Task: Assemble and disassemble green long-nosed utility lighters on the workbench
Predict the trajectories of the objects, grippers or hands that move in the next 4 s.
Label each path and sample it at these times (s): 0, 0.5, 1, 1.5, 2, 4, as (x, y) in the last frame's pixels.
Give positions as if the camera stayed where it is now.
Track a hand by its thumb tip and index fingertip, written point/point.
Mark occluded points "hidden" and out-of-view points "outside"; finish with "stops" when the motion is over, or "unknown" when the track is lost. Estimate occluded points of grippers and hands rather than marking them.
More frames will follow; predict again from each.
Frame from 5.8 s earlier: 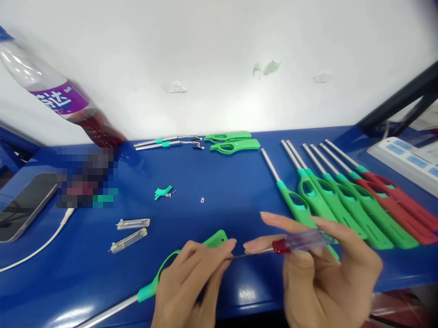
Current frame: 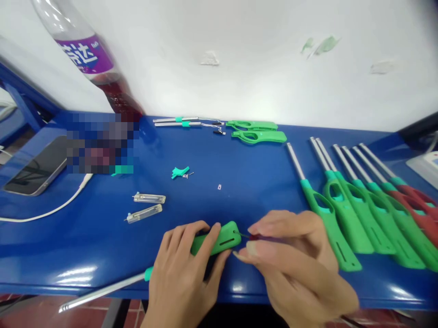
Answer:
green long-nosed lighter: (185, 252) (185, 253) (185, 252) (186, 252) (186, 251) (297, 219)
red-handled screwdriver: (268, 240) (259, 240) (249, 240) (246, 240) (259, 237) (392, 243)
left hand: (220, 242)/(222, 225) (218, 244)/(220, 227) (219, 245)/(220, 227) (218, 244)/(219, 227) (220, 245)/(219, 227) (340, 270)/(345, 261)
right hand: (253, 237)/(248, 248) (244, 241)/(234, 253) (242, 250)/(238, 255) (247, 248)/(240, 257) (255, 244)/(255, 224) outside/(437, 251)

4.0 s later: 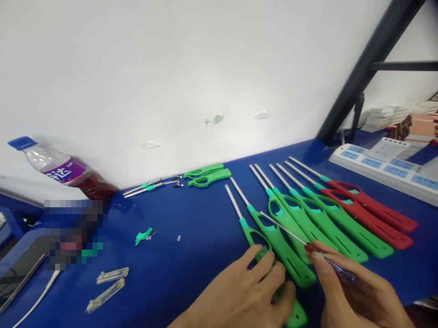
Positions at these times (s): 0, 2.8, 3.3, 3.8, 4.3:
red-handled screwdriver: (313, 250) (246, 243) stops
green lighter shell half: hidden hidden (195, 317) (192, 326) (197, 324)
metal nozzle tube with wires: (151, 189) (151, 189) (141, 187) (89, 315) outside
left hand: (286, 296)/(291, 284) (157, 194)/(154, 185) (148, 199)/(147, 188) (91, 319)/(116, 291) outside

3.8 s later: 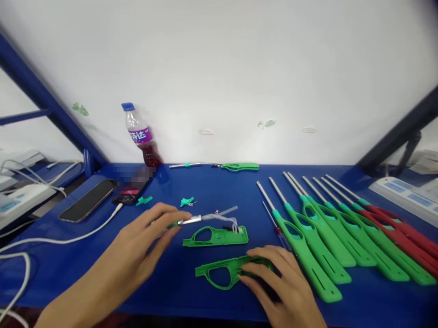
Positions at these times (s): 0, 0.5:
metal nozzle tube with wires: (179, 222) (183, 280)
left hand: (177, 227)/(192, 217) (191, 282)/(201, 263)
right hand: (247, 270)/(244, 265) (254, 277)/(246, 272)

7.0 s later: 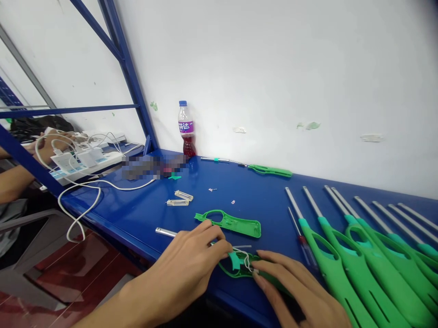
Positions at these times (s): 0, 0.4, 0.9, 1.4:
left hand: (216, 251)/(230, 257) (225, 249)/(233, 256) (215, 249)/(237, 256) (214, 253)/(240, 256)
right hand: (265, 274)/(254, 261) (263, 277)/(254, 264) (265, 276)/(256, 275) (268, 277)/(257, 270)

